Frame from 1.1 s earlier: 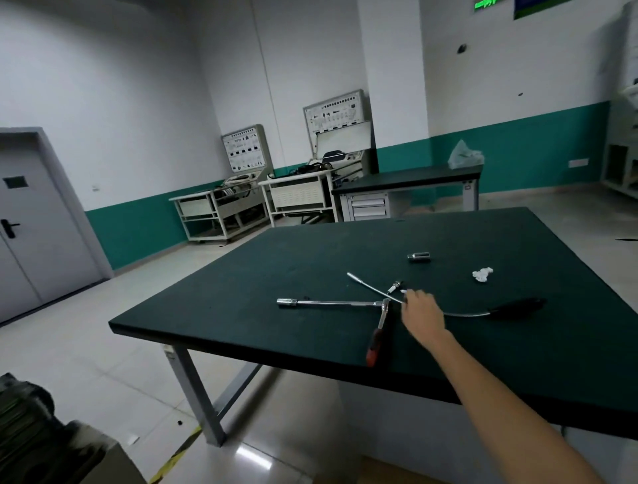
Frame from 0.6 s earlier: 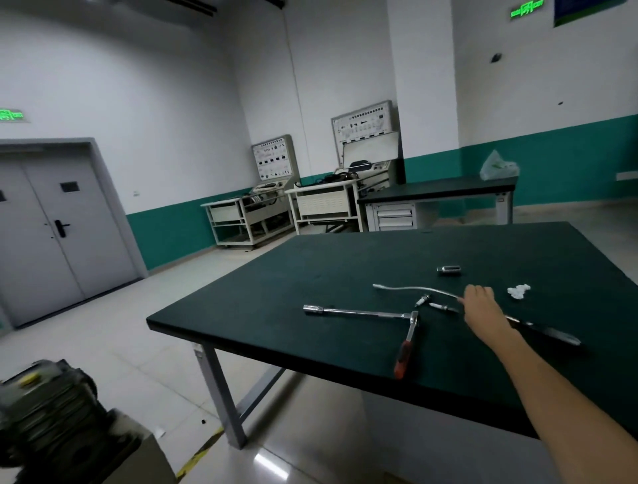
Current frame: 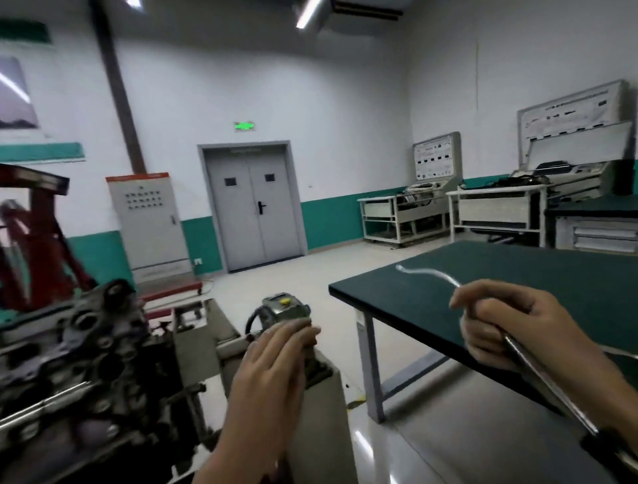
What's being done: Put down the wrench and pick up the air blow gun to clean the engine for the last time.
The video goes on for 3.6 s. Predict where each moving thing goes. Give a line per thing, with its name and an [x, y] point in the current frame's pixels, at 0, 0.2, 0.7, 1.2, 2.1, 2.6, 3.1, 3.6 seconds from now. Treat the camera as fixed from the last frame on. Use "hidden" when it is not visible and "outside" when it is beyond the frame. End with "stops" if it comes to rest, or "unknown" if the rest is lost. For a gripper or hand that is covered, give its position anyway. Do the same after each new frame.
flexible metal pickup tool with black handle: [480, 419] [352, 419] [200, 436] [182, 397] [162, 341] [121, 282] [149, 292] [63, 354]

